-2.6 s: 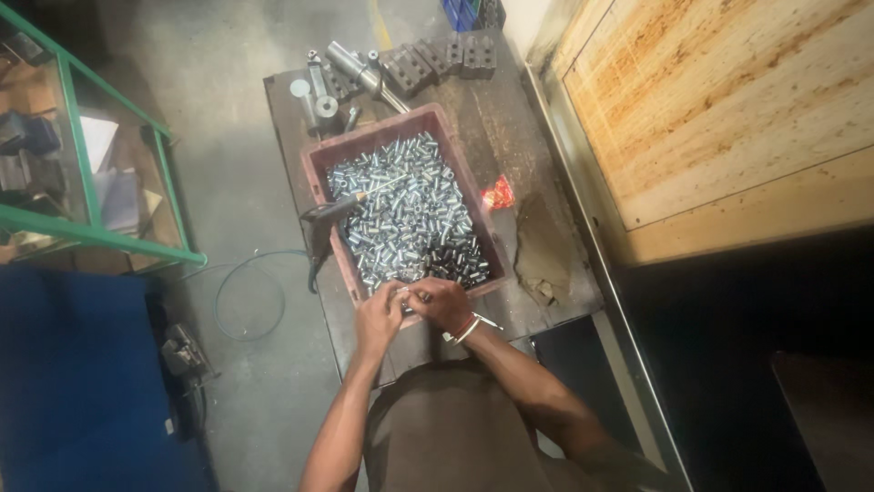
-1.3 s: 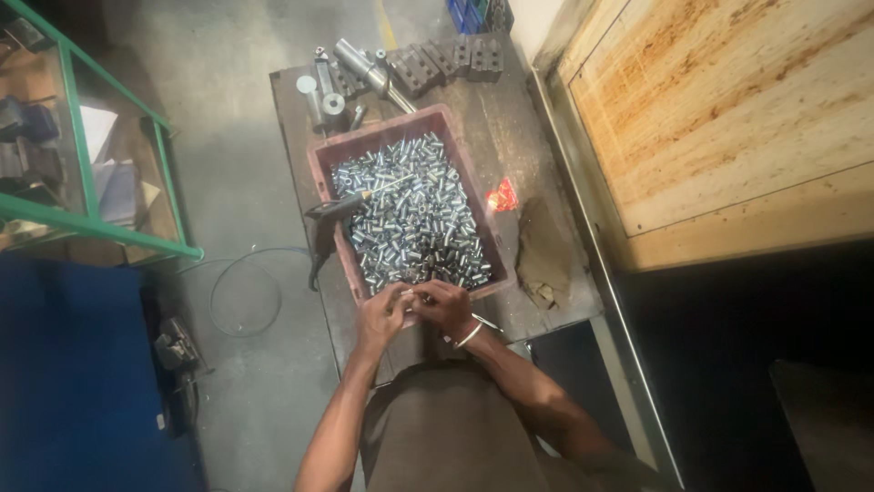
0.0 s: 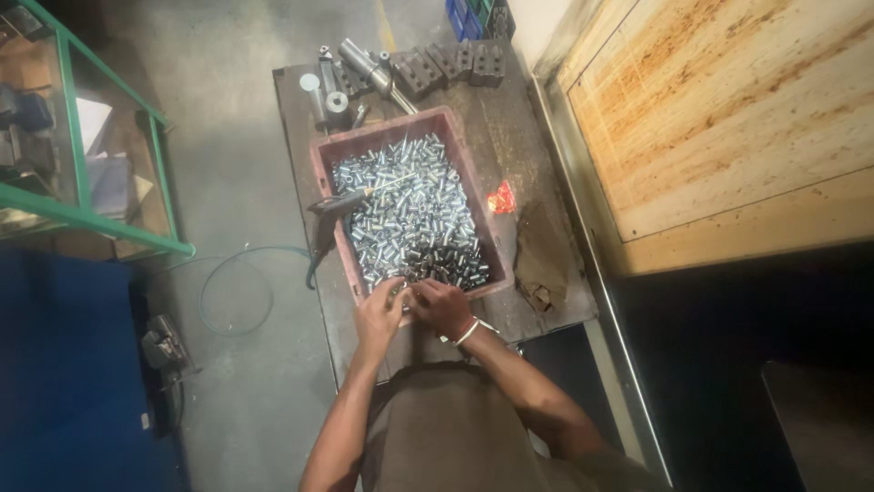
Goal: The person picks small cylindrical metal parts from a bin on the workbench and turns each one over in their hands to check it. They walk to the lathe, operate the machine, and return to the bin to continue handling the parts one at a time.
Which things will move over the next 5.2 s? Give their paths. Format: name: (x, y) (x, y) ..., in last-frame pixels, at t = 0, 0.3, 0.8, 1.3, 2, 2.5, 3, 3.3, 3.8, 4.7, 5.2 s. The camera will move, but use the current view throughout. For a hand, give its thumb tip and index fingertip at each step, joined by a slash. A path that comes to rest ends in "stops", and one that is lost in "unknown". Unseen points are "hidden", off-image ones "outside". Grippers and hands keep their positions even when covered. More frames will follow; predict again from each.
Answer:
left hand: (406, 291)/(400, 278) (407, 290)/(398, 280) (408, 290)/(392, 284) (422, 298)/(402, 290) (425, 285)/(406, 285) (336, 457)/(335, 452) outside outside outside (177, 474)/(187, 478) outside
right hand: (408, 300)/(413, 291) (409, 301)/(412, 291) (409, 300)/(412, 289) (410, 293)/(411, 285) (415, 270)/(415, 260) (414, 259)/(416, 249) (410, 262)/(412, 257) (364, 321)/(371, 306) (231, 421)/(239, 409) (222, 387)/(218, 373) (175, 422)/(137, 424)

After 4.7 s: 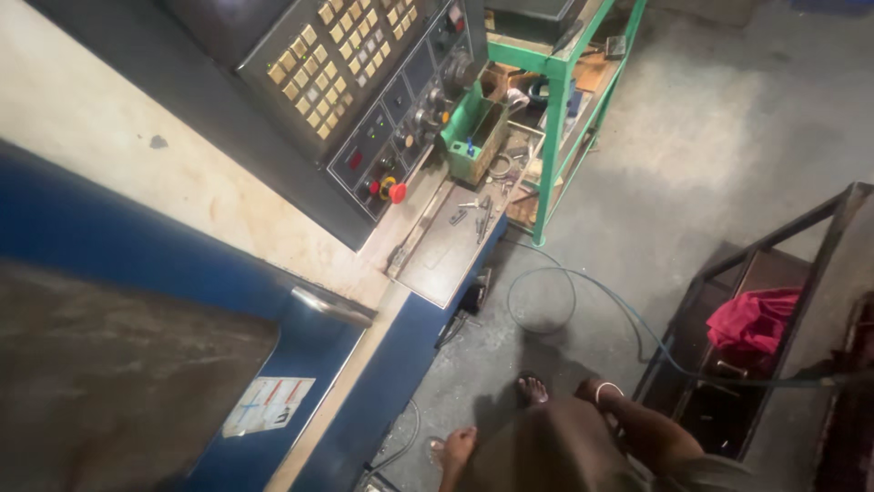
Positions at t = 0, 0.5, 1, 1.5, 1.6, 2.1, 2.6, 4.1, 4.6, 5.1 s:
blue sliding lathe door with window and handle: (157, 355) (157, 355) (128, 347) (129, 339) (126, 347) (112, 362) (107, 379) (117, 399) (120, 398) (93, 418)
left hand: (480, 415)/(475, 421) (367, 357)/(359, 352) (369, 306)/(342, 291) (367, 305)/(342, 290) (364, 305)/(343, 290) (367, 325)/(333, 290) (358, 345)/(338, 295) (343, 326)/(346, 318) (348, 323)/(355, 320) (351, 346)/(353, 362)
right hand: (554, 389)/(553, 373) (516, 383)/(500, 363) (515, 396)/(507, 367) (516, 398)/(508, 372) (516, 397)/(507, 370) (515, 392)/(506, 365) (514, 394)/(506, 367) (521, 406)/(521, 402) (524, 407)/(515, 381) (506, 428)/(514, 435)

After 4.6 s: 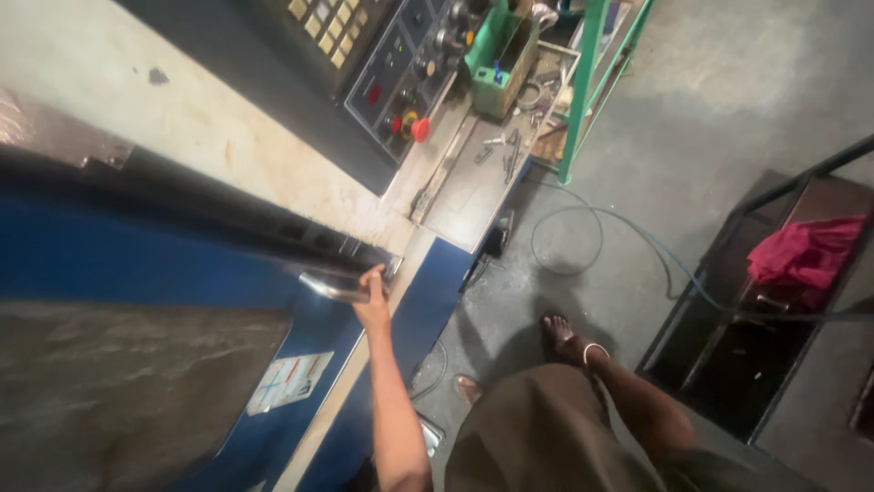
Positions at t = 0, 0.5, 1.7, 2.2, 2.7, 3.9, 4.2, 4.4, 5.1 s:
blue sliding lathe door with window and handle: (164, 348) (146, 366) outside outside outside outside outside outside outside
small cylindrical metal part: hidden hidden hidden hidden hidden (509, 128) (610, 286) hidden hidden
left hand: (376, 270)/(383, 267) (381, 293)/(383, 308) (314, 472)/(332, 472) outside outside outside outside outside outside
right hand: (555, 346)/(545, 322) (536, 366)/(544, 373) (141, 272)/(148, 284) (114, 278)/(113, 286) (107, 308)/(102, 317) (506, 141)/(502, 138) (600, 285)/(608, 279) (778, 371)/(789, 373) (815, 413)/(828, 421)

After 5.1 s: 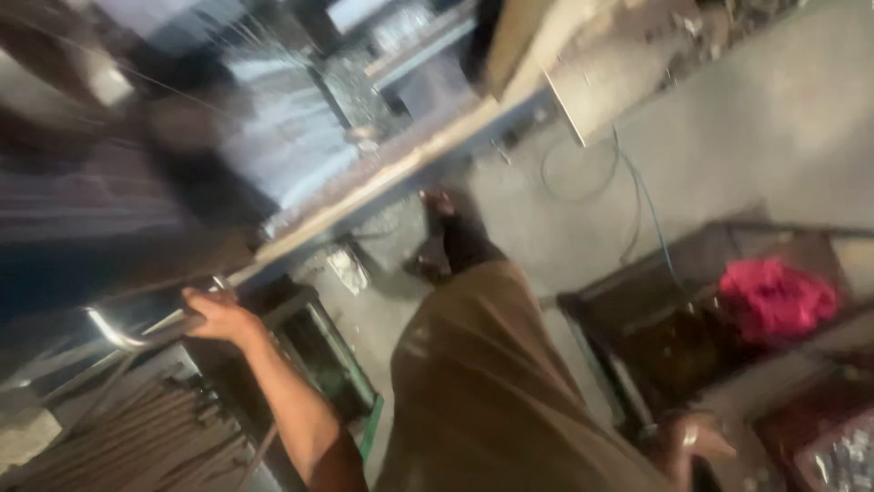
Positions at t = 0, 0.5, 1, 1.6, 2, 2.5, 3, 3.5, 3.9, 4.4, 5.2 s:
blue sliding lathe door with window and handle: (89, 273) (54, 319) (86, 350) (107, 350) (72, 348) (58, 344) (49, 344) (70, 337) (62, 337) (68, 364) (29, 369)
left hand: (181, 285)/(189, 288) (187, 285)/(212, 290) (194, 295)/(206, 295) (199, 299)/(216, 296) (207, 299)/(218, 293) (198, 300)/(210, 291) (184, 298)/(203, 289) (172, 296)/(195, 287) (166, 290)/(186, 282) (197, 293)/(203, 284) (263, 293)/(260, 295)
right hand: (728, 402)/(731, 410) (425, 197)/(420, 180) (348, 231)/(338, 227) (321, 175)/(314, 173) (144, 37)/(137, 26) (78, 7)/(87, 2) outside/(87, 3) outside outside/(60, 4) outside/(115, 27) (470, 211)/(468, 208)

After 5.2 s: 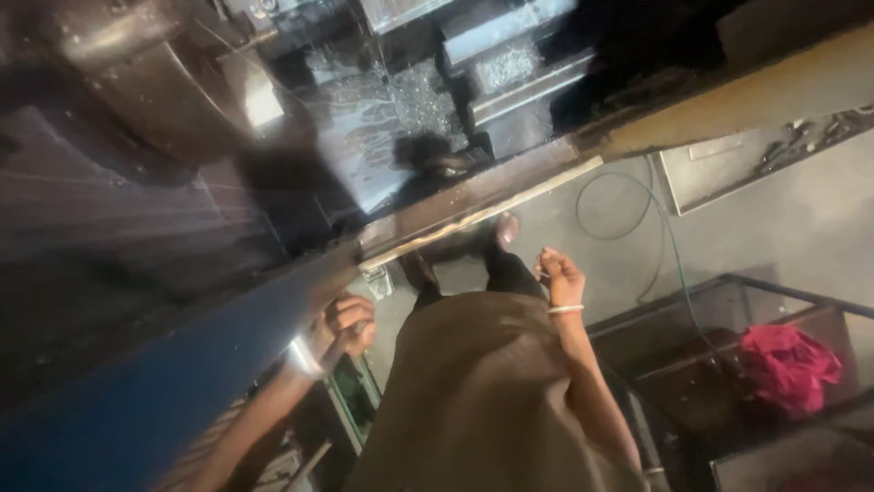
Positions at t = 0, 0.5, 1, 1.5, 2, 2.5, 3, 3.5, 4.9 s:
blue sliding lathe door with window and handle: (150, 383) (214, 279) (292, 172) (343, 119) (349, 117) (420, 58) (489, 123) hidden hidden
left hand: (371, 323)/(364, 323) (411, 273)/(408, 277) (489, 206)/(491, 218) (565, 168)/(557, 178) (570, 157)/(564, 172) (609, 144)/(597, 155) (638, 122)/(617, 120) (647, 454)/(649, 444) (707, 479)/(731, 474)
right hand: (547, 254)/(544, 250) (660, 197)/(662, 190) (820, 81)/(847, 61) (787, 69)/(824, 43) (750, 118)/(812, 94) (561, 364)/(560, 365) (544, 446)/(545, 458) outside outside

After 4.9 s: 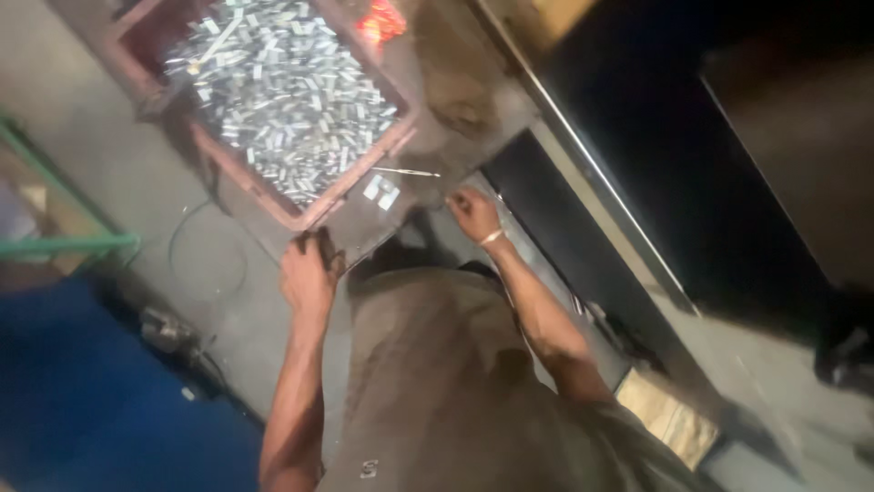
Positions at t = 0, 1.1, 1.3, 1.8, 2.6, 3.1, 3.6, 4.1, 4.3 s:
slim metal plug gauge: (406, 172) (451, 221) (464, 206) (474, 218) (472, 227) (525, 218) (470, 236) hidden hidden
small cylindrical metal part: hidden (406, 206) (422, 192) (445, 194) hidden hidden hidden hidden hidden
small cylindrical metal part: hidden hidden hidden hidden hidden (454, 185) (435, 200) (363, 246) (366, 249)
left hand: (341, 259)/(324, 237) (396, 204)/(400, 194) (418, 189)/(419, 182) (446, 192)/(444, 186) (395, 165)/(400, 168) (446, 174)/(452, 173) (403, 181)/(409, 178) (357, 237)/(355, 229) (364, 251)/(360, 238)
right hand: (440, 193)/(446, 186) (458, 231)/(453, 223) (466, 222)/(462, 211) (476, 229)/(468, 227) (485, 239)/(475, 244) (514, 234)/(523, 213) (471, 265)/(467, 252) (386, 198)/(367, 188) (393, 206)/(382, 188)

